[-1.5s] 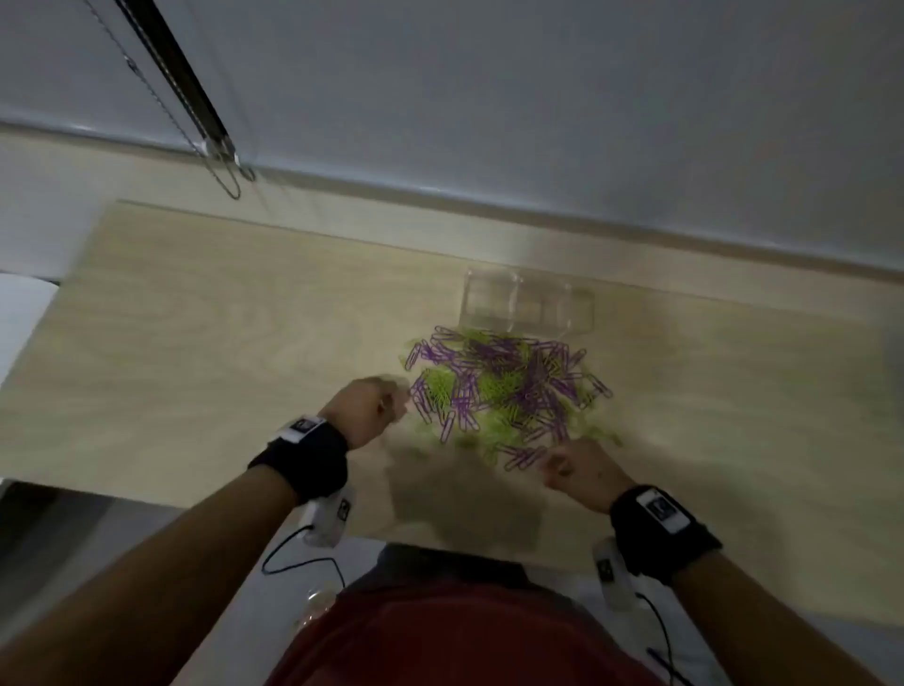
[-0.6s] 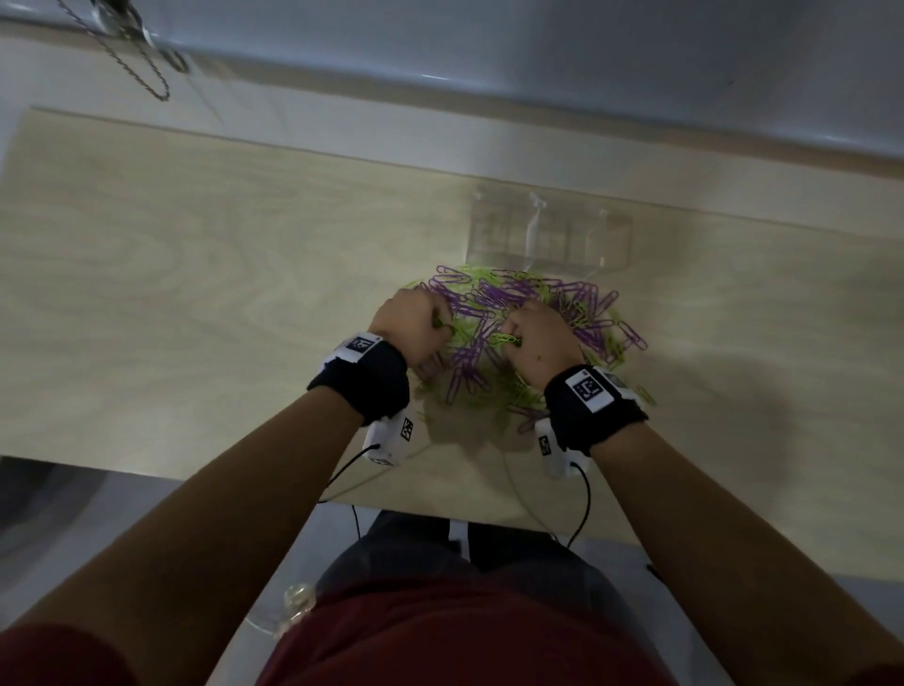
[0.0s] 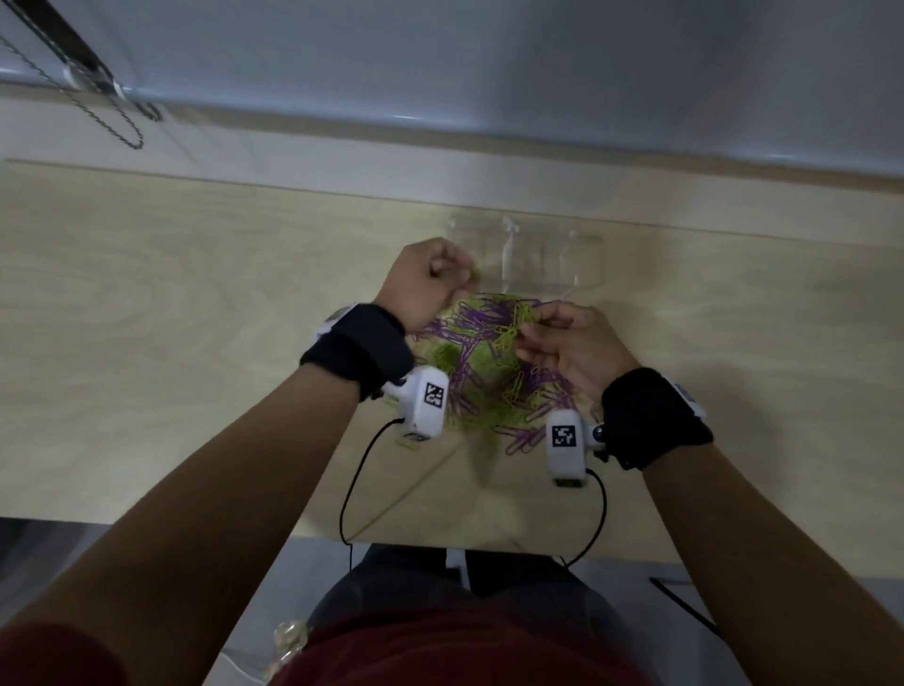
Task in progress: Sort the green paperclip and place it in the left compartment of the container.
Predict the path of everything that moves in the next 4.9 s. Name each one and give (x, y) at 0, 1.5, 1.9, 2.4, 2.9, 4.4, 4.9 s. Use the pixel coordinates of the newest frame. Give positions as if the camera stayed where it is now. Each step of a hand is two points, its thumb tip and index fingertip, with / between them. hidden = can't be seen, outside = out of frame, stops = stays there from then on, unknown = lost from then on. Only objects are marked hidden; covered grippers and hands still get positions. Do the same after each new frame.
green paperclip: hidden (420, 357) (467, 261) hidden hidden hidden hidden
left hand: (459, 274)/(465, 272) (431, 369)/(428, 362) (456, 272)/(457, 263) (404, 307)/(416, 303) (404, 352)/(406, 323) (382, 346)/(371, 341) (390, 378)/(396, 368)
right hand: (524, 330)/(529, 322) (497, 372)/(501, 375) (519, 351)/(522, 345) (501, 283)/(488, 283) (452, 349)/(450, 346) (423, 302)/(428, 300) (421, 393)/(428, 391)

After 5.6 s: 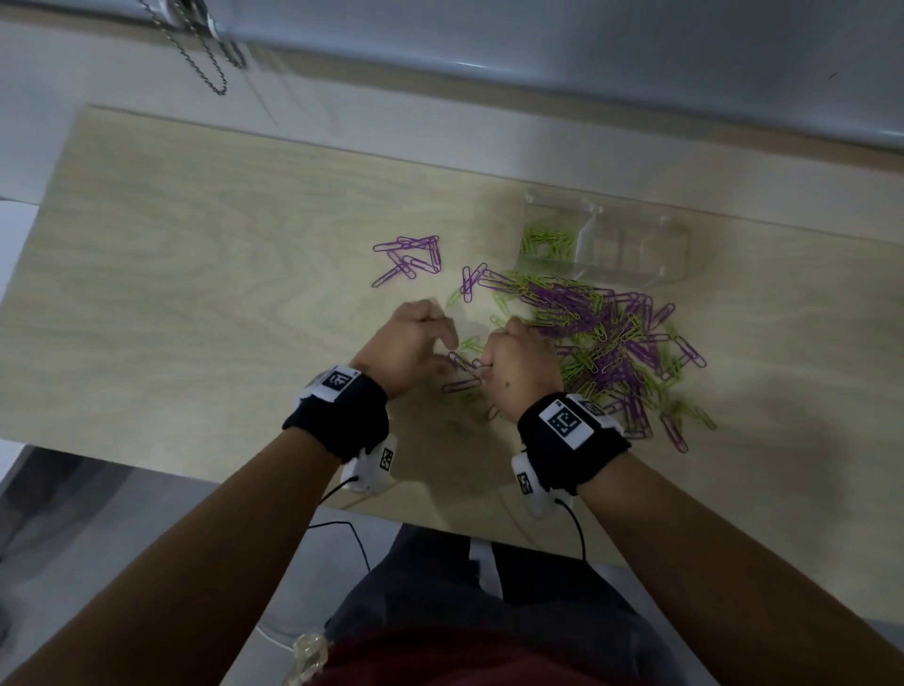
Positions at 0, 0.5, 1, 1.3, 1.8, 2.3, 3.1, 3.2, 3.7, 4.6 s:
purple paperclip: (476, 277) (476, 277) (500, 276) hidden hidden hidden hidden hidden hidden hidden
left hand: (447, 368)/(451, 348) (429, 314)/(418, 313) (505, 288)/(488, 282) (474, 251)/(467, 256) (480, 337)/(481, 330) (452, 366)/(452, 359) (433, 322)/(424, 324) (416, 296)/(413, 293) (399, 292)/(409, 284) (481, 375)/(488, 357)
right hand: (483, 367)/(489, 361) (495, 295)/(496, 301) (528, 304)/(537, 297) (535, 332)/(542, 336) (572, 335)/(567, 338) (530, 327)/(525, 317) (498, 411)/(497, 413) (493, 404)/(495, 406) (473, 298)/(456, 281) (570, 348)/(536, 336)

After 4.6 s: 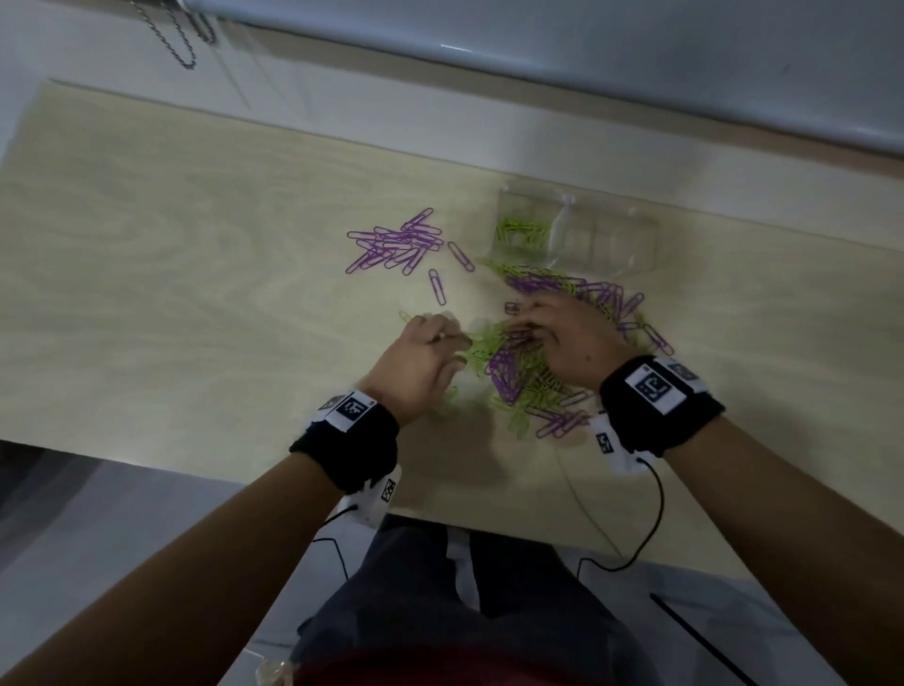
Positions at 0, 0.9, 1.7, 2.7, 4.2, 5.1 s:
bunch of green paperclips: hidden hidden hidden (437, 324) (437, 324) (450, 348)
left hand: (457, 363)/(464, 345) (473, 350)/(471, 350) (455, 354)/(454, 341) (377, 261)/(379, 259) (412, 336)/(424, 304) (448, 363)/(448, 351)
right hand: (545, 336)/(512, 325) (501, 383)/(499, 367) (448, 269)/(446, 260) (447, 300)/(458, 299) (518, 320)/(491, 299) (479, 370)/(474, 364)

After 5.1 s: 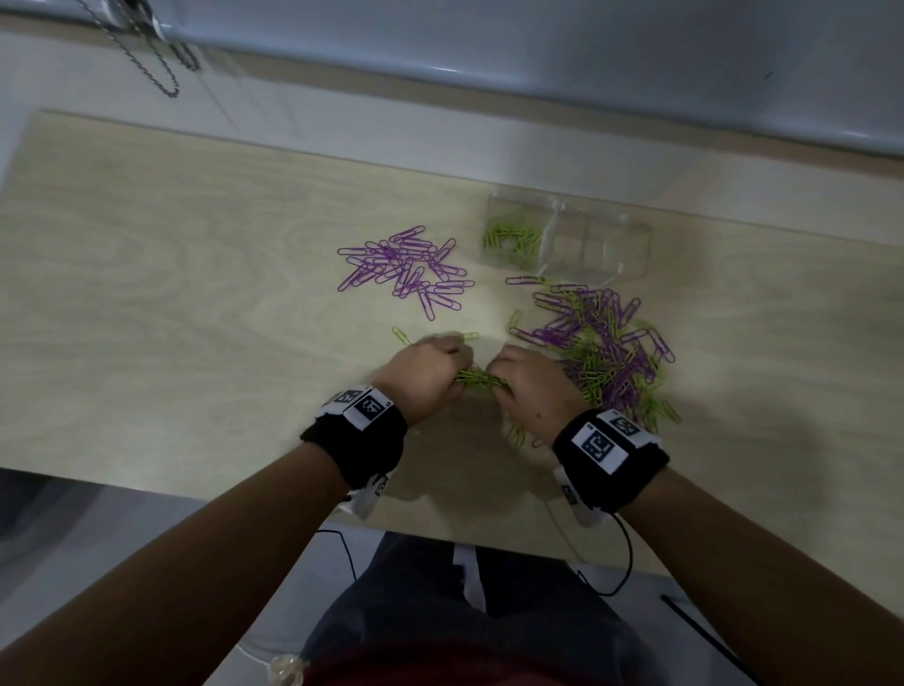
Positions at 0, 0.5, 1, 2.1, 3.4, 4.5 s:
bunch of green paperclips: (492, 380) (535, 218) hidden hidden hidden hidden
bunch of green paperclips: (469, 376) (497, 314) (545, 221) hidden hidden hidden
left hand: (463, 382)/(463, 369) (487, 332)/(490, 322) (532, 227)/(527, 220) (436, 284)/(441, 269) (510, 349)/(525, 322) (516, 359)/(517, 336)
right hand: (495, 386)/(489, 380) (522, 228)/(524, 212) (561, 312)/(556, 312) (556, 323)/(555, 332) (571, 315)/(571, 305) (550, 344)/(555, 337)

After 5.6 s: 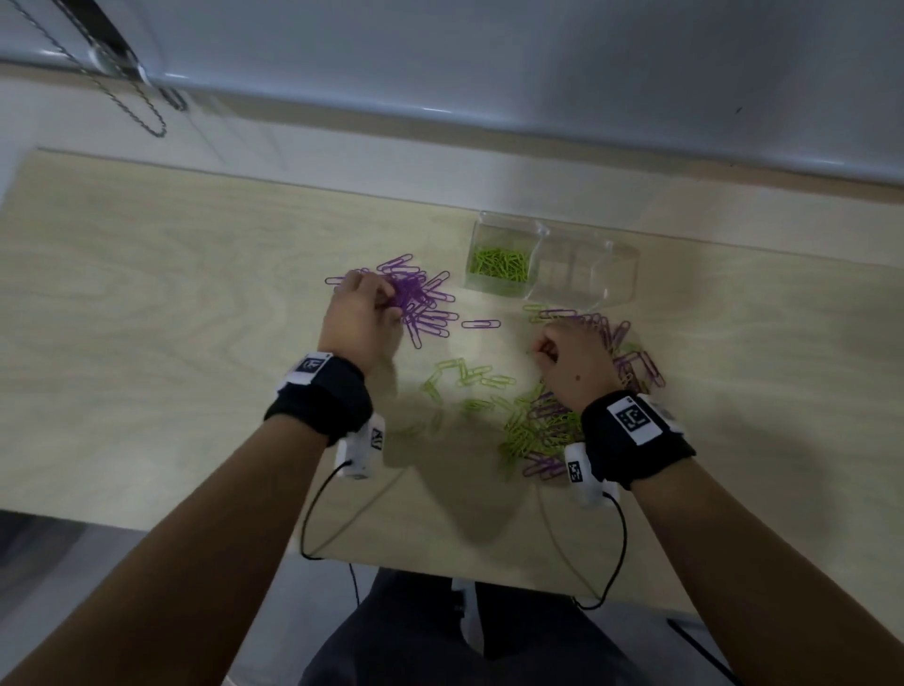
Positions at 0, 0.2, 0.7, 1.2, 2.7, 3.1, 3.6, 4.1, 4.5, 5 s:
bunch of green paperclips: (470, 378) (470, 378) (459, 406) hidden hidden hidden hidden hidden hidden hidden
bunch of green paperclips: hidden hidden hidden hidden hidden hidden hidden (507, 427) (503, 429) (490, 420)
left hand: (389, 313)/(387, 301) (399, 361)/(397, 340) (455, 430)/(455, 384) (470, 381)/(482, 354) (546, 348)/(539, 340) (534, 343)/(529, 343) (521, 378)/(525, 354) (418, 379)/(417, 352) (443, 448)/(444, 383) (501, 445)/(484, 406)
right hand: (543, 354)/(537, 355) (502, 375)/(489, 354) (483, 422)/(477, 405) (520, 364)/(516, 364) (580, 357)/(580, 357) (582, 376)/(583, 373) (640, 343)/(642, 345) (523, 378)/(515, 355) (509, 447)/(486, 401) (507, 416)/(497, 417)

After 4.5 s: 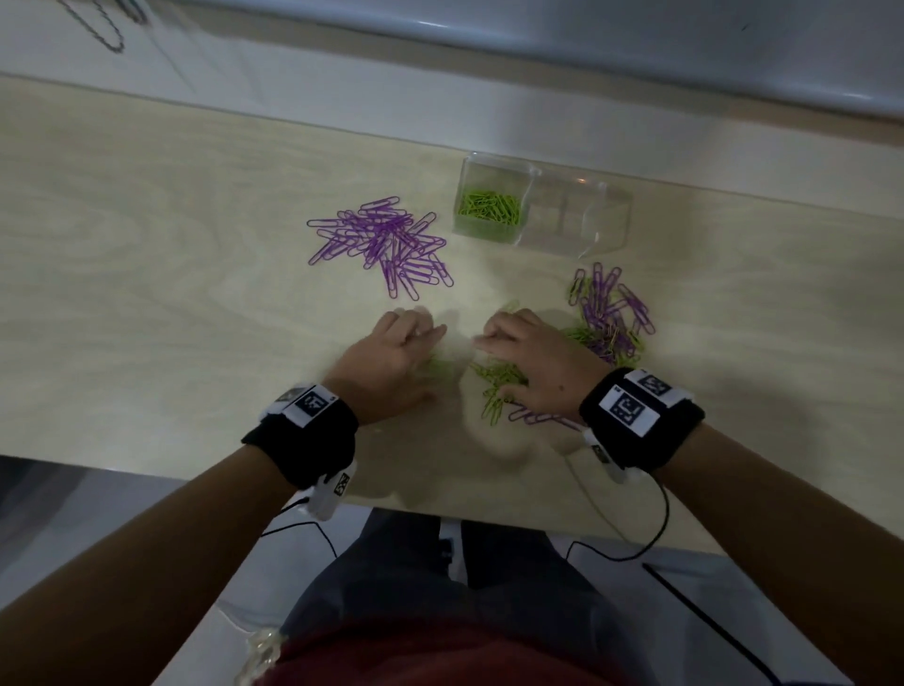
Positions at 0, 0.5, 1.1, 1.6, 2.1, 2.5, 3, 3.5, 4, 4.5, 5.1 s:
bunch of green paperclips: (497, 376) (484, 368) (523, 254) hidden hidden hidden hidden hidden hidden hidden hidden
purple paperclip: hidden hidden hidden hidden hidden hidden hidden (577, 336) (550, 324) hidden hidden
left hand: (437, 395)/(438, 331) (495, 391)/(478, 354) (466, 337)/(464, 335) (507, 176)/(505, 175) (510, 379)/(501, 377) (527, 350)/(511, 348) (553, 332)/(545, 323) (514, 291)/(514, 294) (537, 321)/(532, 335) (430, 253)/(419, 256) (575, 313)/(580, 296)
right hand: (502, 393)/(481, 348) (502, 363)/(491, 365) (514, 244)/(525, 230) (563, 209)/(540, 202) (542, 361)/(552, 352) (569, 357)/(579, 360) (607, 345)/(592, 341) (602, 339)/(597, 341) (565, 341)/(569, 334) (615, 311)/(614, 314) (591, 318)/(600, 327)

